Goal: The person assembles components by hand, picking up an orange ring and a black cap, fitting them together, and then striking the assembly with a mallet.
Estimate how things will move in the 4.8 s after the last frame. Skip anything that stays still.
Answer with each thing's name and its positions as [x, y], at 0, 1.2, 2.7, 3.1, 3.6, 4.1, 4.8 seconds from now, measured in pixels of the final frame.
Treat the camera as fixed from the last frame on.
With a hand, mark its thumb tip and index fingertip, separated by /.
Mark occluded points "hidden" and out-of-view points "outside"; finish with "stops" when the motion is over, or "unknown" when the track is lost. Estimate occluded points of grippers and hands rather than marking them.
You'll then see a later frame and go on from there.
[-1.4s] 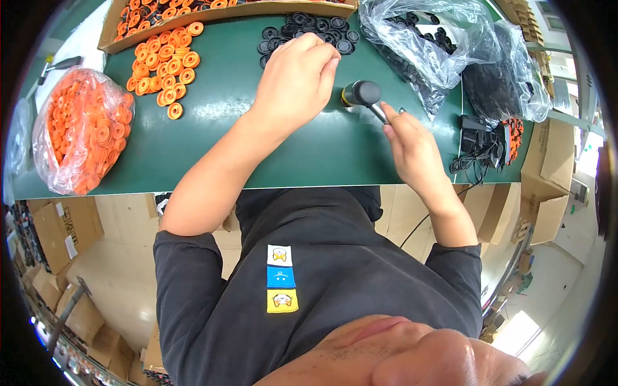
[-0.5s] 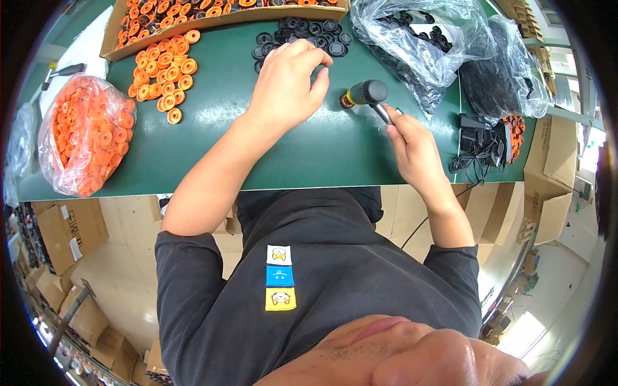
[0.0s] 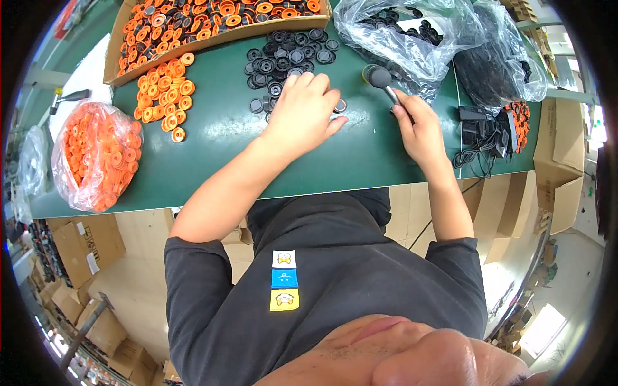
black and yellow mallet: [391, 94] [428, 106] stops
orange ring: hidden hidden [318, 46] [337, 75] [342, 79] [343, 81] [345, 83]
black cap: hidden hidden [330, 86] [351, 76] [355, 78] [349, 81] [350, 83]
left hand: [338, 118]/[335, 97] [301, 62]/[300, 40] [307, 40]/[314, 35] [333, 80]/[337, 65] [338, 87]/[342, 69] [337, 93]/[345, 73] [334, 93]/[345, 72]
right hand: [394, 108]/[393, 93] [336, 100]/[331, 80] [332, 91]/[325, 78] [346, 90]/[348, 65] [348, 93]/[353, 67] [346, 95]/[349, 71] [346, 97]/[351, 75]

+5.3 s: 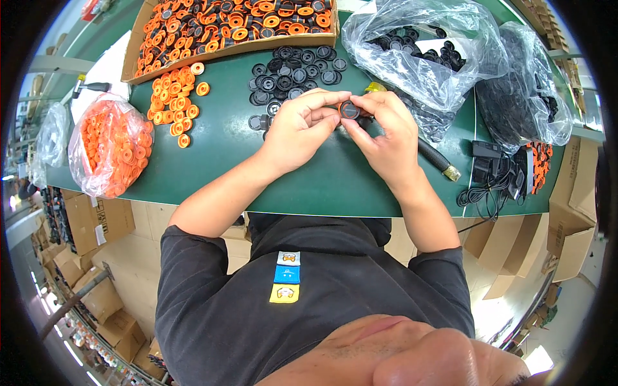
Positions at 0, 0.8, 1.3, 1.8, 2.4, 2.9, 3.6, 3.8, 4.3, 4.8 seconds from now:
black and yellow mallet: [424, 148] [424, 148] [424, 148] [424, 148] [392, 126] [398, 124] [392, 150] [381, 150] [377, 154] [382, 154]
orange ring: [346, 109] [341, 106] [347, 108] [347, 110] [351, 142] stops
black cap: [350, 110] [342, 111] [346, 112] [346, 113] [351, 142] stops
left hand: [336, 117]/[350, 96] [336, 112]/[341, 91] [338, 116]/[345, 99] [339, 114]/[346, 100] [351, 140]/[352, 135] [336, 103]/[334, 99] [334, 104]/[331, 96] [335, 106]/[332, 98] [331, 100]/[328, 92] [330, 102]/[328, 96]
right hand: [346, 123]/[354, 100] [343, 124]/[347, 99] [346, 124]/[347, 103] [348, 123]/[348, 107] [407, 98]/[395, 89] [414, 145]/[418, 136] [403, 179]/[402, 167] [401, 179]/[398, 163] [397, 182]/[393, 163] [400, 184]/[399, 166]

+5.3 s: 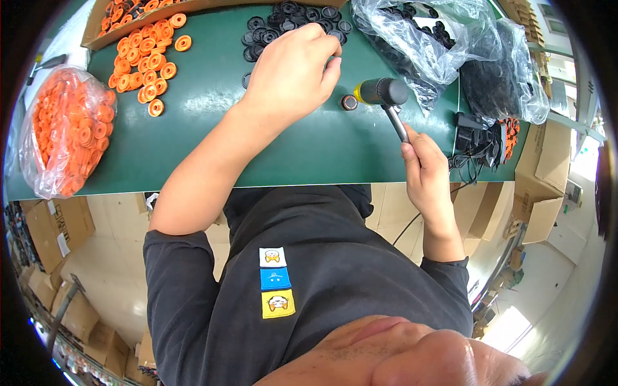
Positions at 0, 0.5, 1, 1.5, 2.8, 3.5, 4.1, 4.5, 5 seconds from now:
black and yellow mallet: [393, 116] [376, 112] [384, 126] [400, 90] [435, 108] stops
orange ring: [349, 103] [349, 103] [349, 103] [350, 103] [351, 79] hidden hidden hidden hidden
black cap: [350, 101] [350, 101] [350, 101] [352, 102] [352, 75] hidden hidden hidden hidden
orange ring: [182, 42] [182, 42] [182, 42] [182, 42] [182, 42] [182, 42] [219, 22] [337, 28] [355, 65]
black cap: hidden hidden hidden hidden hidden [312, 73] [333, 72] [347, 72] [364, 72]
left hand: [335, 62]/[331, 56] [332, 60]/[329, 52] [329, 78]/[338, 66] [341, 111]/[347, 94] [340, 83]/[358, 61] outside [219, 28]/[216, 15] [331, 34]/[329, 19] [345, 78]/[353, 57]
right hand: [402, 145]/[400, 127] [396, 145]/[393, 126] [398, 154]/[396, 139] [407, 107]/[409, 95] [348, 88]/[351, 72] [342, 91]/[342, 82] [323, 98]/[314, 88] [325, 95]/[315, 79] [356, 85]/[366, 58]

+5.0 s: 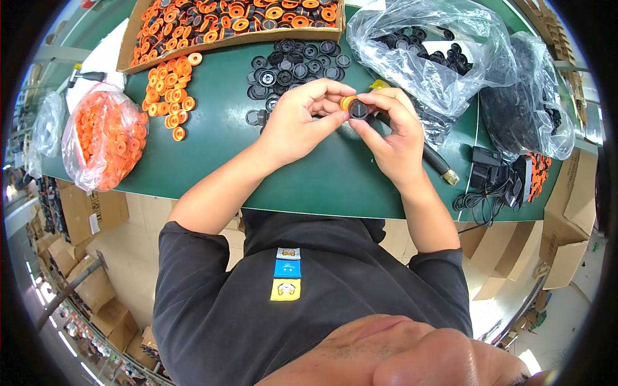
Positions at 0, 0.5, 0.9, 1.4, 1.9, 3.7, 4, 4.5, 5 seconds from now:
left hand: [343, 115]/[352, 93] [345, 119]/[356, 97] [342, 119]/[354, 97] [344, 120]/[354, 92] [347, 111]/[354, 96] [332, 106]/[347, 93] [329, 107]/[343, 92] [335, 112]/[350, 96] [338, 109]/[352, 96]
right hand: [353, 122]/[360, 95] [356, 121]/[363, 95] [354, 124]/[359, 99] [353, 124]/[360, 101] [350, 126]/[355, 101] [346, 125]/[357, 104] [347, 125]/[356, 104] [347, 129]/[355, 107] [350, 129]/[359, 103]

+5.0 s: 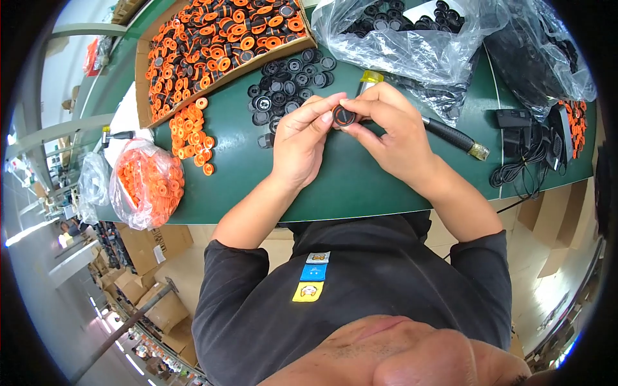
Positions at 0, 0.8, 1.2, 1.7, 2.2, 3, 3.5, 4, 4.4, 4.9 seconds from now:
black and yellow mallet: [428, 124] [428, 124] [428, 124] [385, 113] [413, 109] [396, 134] [398, 135] [385, 146] [395, 142] [404, 131]
orange ring: [343, 116] [343, 110] [347, 112] [352, 120] [352, 131] stops
black cap: [345, 115] [343, 116] [346, 118] [350, 120] [351, 130] stops
left hand: [330, 114]/[343, 95] [340, 121]/[337, 102] [341, 124]/[335, 109] [345, 118]/[348, 108] [345, 113]/[342, 104] [332, 102]/[327, 93] [328, 99]/[326, 90] stops
right hand: [349, 129]/[346, 102] [350, 124]/[346, 102] [353, 128]/[348, 110] [376, 90]/[373, 72] [428, 125]/[431, 115] [416, 163]/[405, 140] [413, 161]/[403, 136] [410, 170]/[398, 147] [417, 165]/[407, 141] [420, 160]/[413, 138]

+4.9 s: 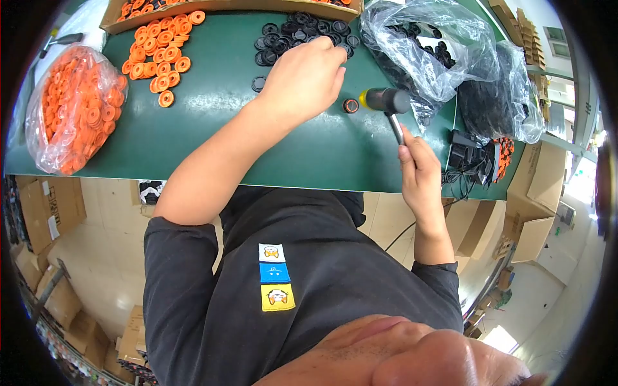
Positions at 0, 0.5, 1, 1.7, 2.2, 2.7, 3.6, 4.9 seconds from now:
black and yellow mallet: [394, 122] [382, 119] [398, 112] [433, 132] stops
orange ring: [351, 106] [351, 106] [348, 104] [362, 82] [355, 74] hidden hidden hidden
black cap: [351, 105] [351, 105] [350, 103] [364, 79] [357, 70] hidden hidden hidden
orange ring: hidden hidden hidden hidden hidden hidden [258, 29] [360, 82]
black cap: hidden hidden hidden hidden hidden [271, 102] [278, 92] [376, 85]
left hand: [338, 70]/[336, 63] [332, 76]/[340, 66] [340, 109]/[344, 95] [352, 96]/[359, 73] [343, 74]/[353, 61] outside [271, 27]/[264, 16] [357, 89]/[364, 74]
right hand: [397, 149]/[396, 130] [390, 144]/[388, 124] [405, 128]/[405, 113] [361, 92]/[367, 78] [362, 99]/[363, 85] [352, 106]/[359, 101] [279, 122]/[275, 102] [366, 98]/[374, 74]

